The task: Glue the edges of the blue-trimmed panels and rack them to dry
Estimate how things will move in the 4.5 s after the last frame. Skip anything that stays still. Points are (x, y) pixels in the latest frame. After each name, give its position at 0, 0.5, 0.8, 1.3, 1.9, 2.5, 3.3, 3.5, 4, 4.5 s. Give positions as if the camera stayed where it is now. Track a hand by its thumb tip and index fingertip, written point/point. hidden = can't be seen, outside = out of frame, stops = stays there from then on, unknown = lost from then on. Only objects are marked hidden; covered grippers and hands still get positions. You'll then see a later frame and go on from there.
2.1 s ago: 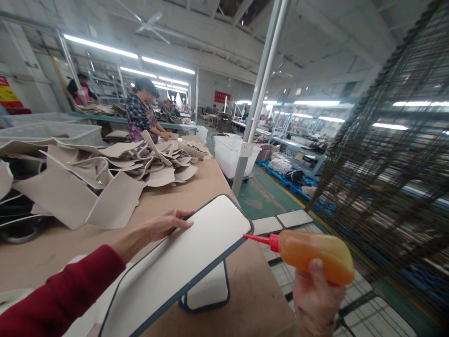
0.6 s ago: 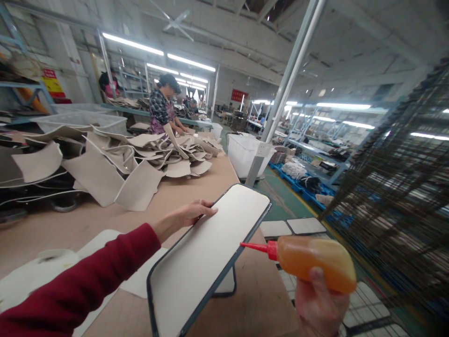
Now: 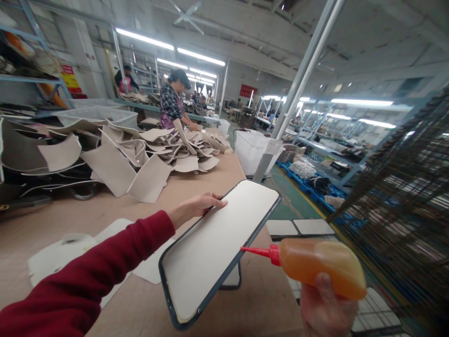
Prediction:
blue-trimmed white panel: (219, 247) (221, 240) (224, 234) (226, 228) (219, 217) (221, 231) (218, 242) (218, 239) (204, 237) (202, 244)
amber glue bottle with red nozzle: (318, 265) (311, 264) (308, 264) (305, 269) (315, 250) (385, 257) (361, 250) (346, 257) (438, 264) (370, 238)
left hand: (232, 207)/(232, 206) (232, 203)/(231, 202) (234, 200)/(230, 199) (235, 193)/(230, 193) (230, 187)/(223, 186) (235, 194)/(233, 192) (236, 205)/(238, 202) (236, 204)/(237, 201) (222, 204)/(229, 200) (223, 212)/(231, 205)
right hand: (315, 266)/(331, 257) (308, 267)/(329, 257) (306, 267)/(321, 262) (302, 272)/(322, 261) (327, 255)/(313, 243) (403, 266)/(382, 246) (363, 247)/(392, 244) (339, 260)/(357, 257) outside (393, 242)/(375, 226)

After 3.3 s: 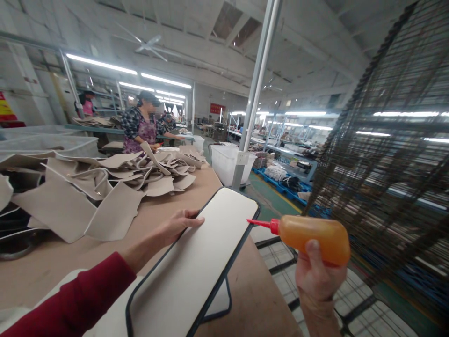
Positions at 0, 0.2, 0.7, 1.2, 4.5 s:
blue-trimmed white panel: (195, 266) (194, 263) (178, 265) (175, 273) (214, 244)
amber glue bottle with red nozzle: (311, 238) (302, 247) (356, 235) (316, 226) (263, 258)
left hand: (209, 222)/(213, 218) (208, 221)/(212, 218) (194, 225)/(202, 218) (195, 233)/(204, 224) (186, 247)/(202, 234)
right hand: (310, 236)/(329, 227) (297, 252)/(310, 245) (372, 234)/(360, 216) (328, 226)/(319, 215) (272, 250)/(265, 249)

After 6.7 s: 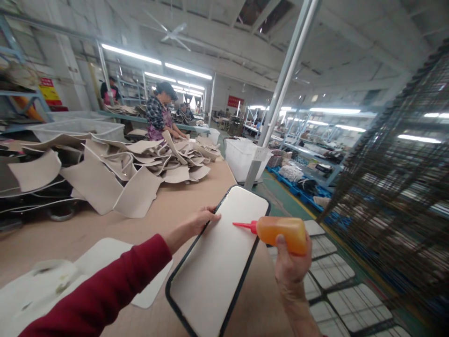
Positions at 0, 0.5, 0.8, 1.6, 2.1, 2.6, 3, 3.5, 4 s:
blue-trimmed white panel: (220, 257) (219, 260) (219, 259) (206, 241) (192, 258) (191, 259) (191, 261) (189, 261) (198, 254)
amber glue bottle with red nozzle: (280, 233) (281, 235) (273, 234) (302, 255) (335, 246) (331, 246) (326, 248) (322, 246) (326, 244)
left hand: (226, 219)/(227, 214) (226, 219)/(228, 214) (226, 220)/(229, 214) (210, 216)/(217, 208) (205, 226)/(216, 219) unknown
right hand: (278, 237)/(297, 228) (278, 239)/(298, 231) (270, 237)/(291, 229) (314, 253)/(302, 248) (343, 246)/(340, 235) (335, 247)/(339, 235) (332, 248)/(336, 237) (327, 247)/(331, 236) (330, 243)/(335, 236)

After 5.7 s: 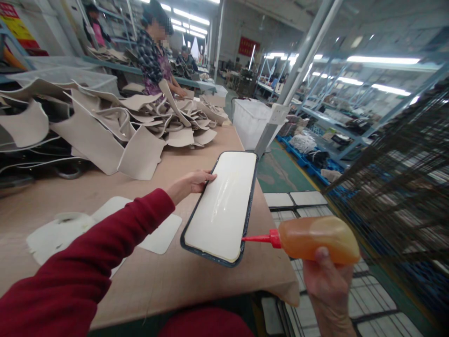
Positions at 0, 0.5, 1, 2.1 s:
blue-trimmed white panel: (223, 205) (224, 206) (221, 203) (221, 216)
amber glue bottle with red nozzle: (316, 240) (315, 231) (299, 248) (314, 230)
right hand: (317, 243)/(324, 232) (314, 235)/(321, 225) (309, 249)/(309, 238) (318, 232)/(327, 218)

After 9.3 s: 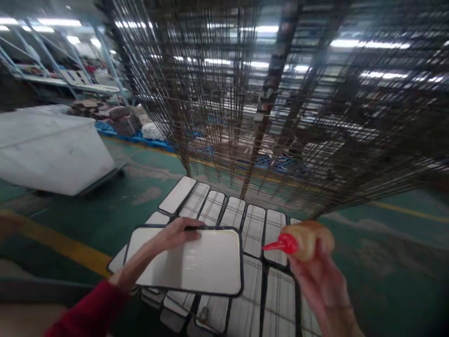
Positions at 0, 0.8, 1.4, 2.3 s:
blue-trimmed white panel: (184, 260) outside outside outside
amber glue bottle with red nozzle: (306, 241) outside outside outside
left hand: (199, 237)/(206, 228) outside/(236, 317) (198, 336)/(219, 296) (187, 336)/(208, 302)

